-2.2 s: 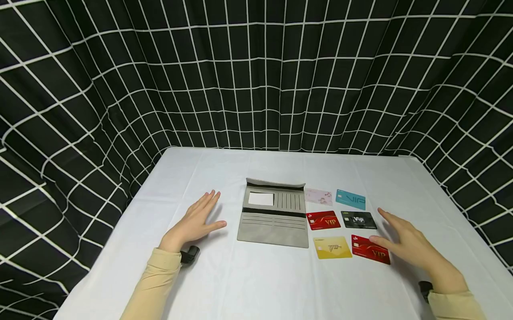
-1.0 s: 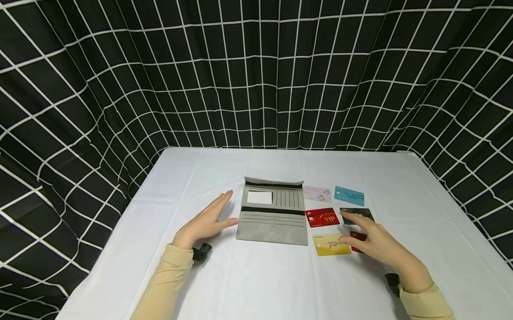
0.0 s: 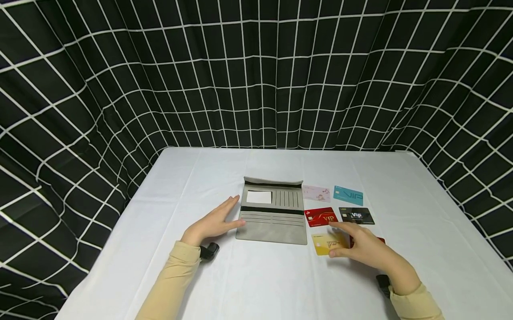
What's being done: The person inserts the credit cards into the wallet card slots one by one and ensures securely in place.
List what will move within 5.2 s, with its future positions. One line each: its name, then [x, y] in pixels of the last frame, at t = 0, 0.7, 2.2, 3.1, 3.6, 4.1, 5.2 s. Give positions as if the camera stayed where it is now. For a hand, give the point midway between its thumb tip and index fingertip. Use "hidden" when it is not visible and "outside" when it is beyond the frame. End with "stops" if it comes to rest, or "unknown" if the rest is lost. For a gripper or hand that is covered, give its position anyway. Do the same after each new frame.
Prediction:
yellow card: [330, 244] [330, 244] [330, 243] [332, 242] [332, 241] [333, 242] [319, 212]
right hand: [334, 239] [336, 242] [341, 243] [342, 243] [343, 241] [347, 236] [335, 207]

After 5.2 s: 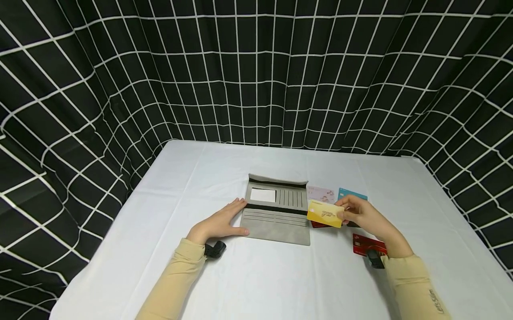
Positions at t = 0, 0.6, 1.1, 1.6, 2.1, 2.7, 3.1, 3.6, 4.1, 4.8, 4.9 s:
yellow card: [325, 213] [303, 205] [283, 203] [265, 203] [263, 205] [262, 209] [261, 210] [260, 211] [260, 213] stops
right hand: [342, 210] [319, 204] [299, 202] [283, 204] [282, 207] [279, 209] [278, 209] [276, 210] [275, 211] [272, 214] [272, 215]

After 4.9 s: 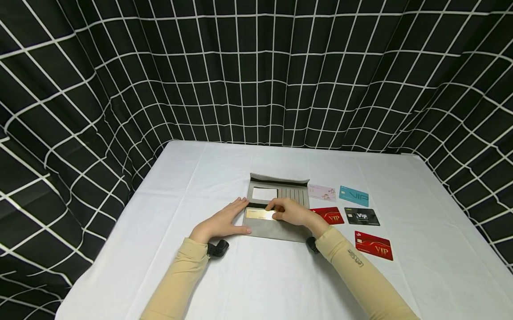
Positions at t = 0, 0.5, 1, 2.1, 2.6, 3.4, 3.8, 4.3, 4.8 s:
right hand: [274, 214] [274, 220] [273, 222] [271, 222] [270, 222] [271, 222] [278, 221] [300, 212] [320, 207]

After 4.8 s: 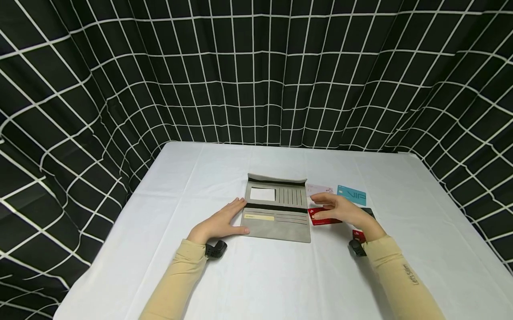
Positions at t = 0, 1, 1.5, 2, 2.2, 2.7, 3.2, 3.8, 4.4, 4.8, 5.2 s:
red VIP card: [325, 216] [325, 216] [325, 216] [324, 215] [324, 216] [324, 216] [326, 216] [326, 215] [326, 213] [324, 210] [317, 205]
right hand: [318, 207] [335, 207] [335, 212] [336, 212] [336, 213] [336, 215] [338, 212] [339, 209] [339, 206] [338, 204] [332, 201]

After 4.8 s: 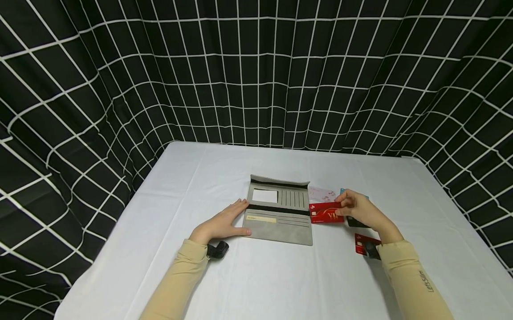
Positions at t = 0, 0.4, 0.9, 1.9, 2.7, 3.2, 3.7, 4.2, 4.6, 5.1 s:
red VIP card: [326, 212] [319, 208] [303, 206] [277, 205] [264, 207] stops
right hand: [341, 207] [335, 203] [320, 202] [294, 200] [280, 202] [276, 203] stops

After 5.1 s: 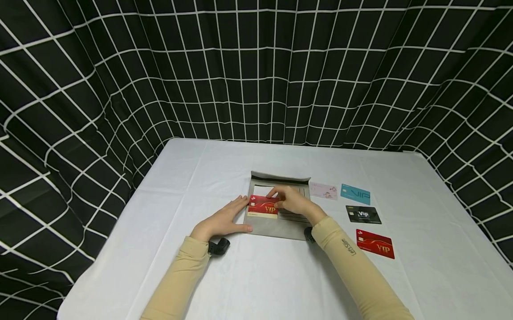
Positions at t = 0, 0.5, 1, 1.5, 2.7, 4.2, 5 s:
right hand: [276, 202] [275, 202] [274, 203] [274, 208] [271, 218] stops

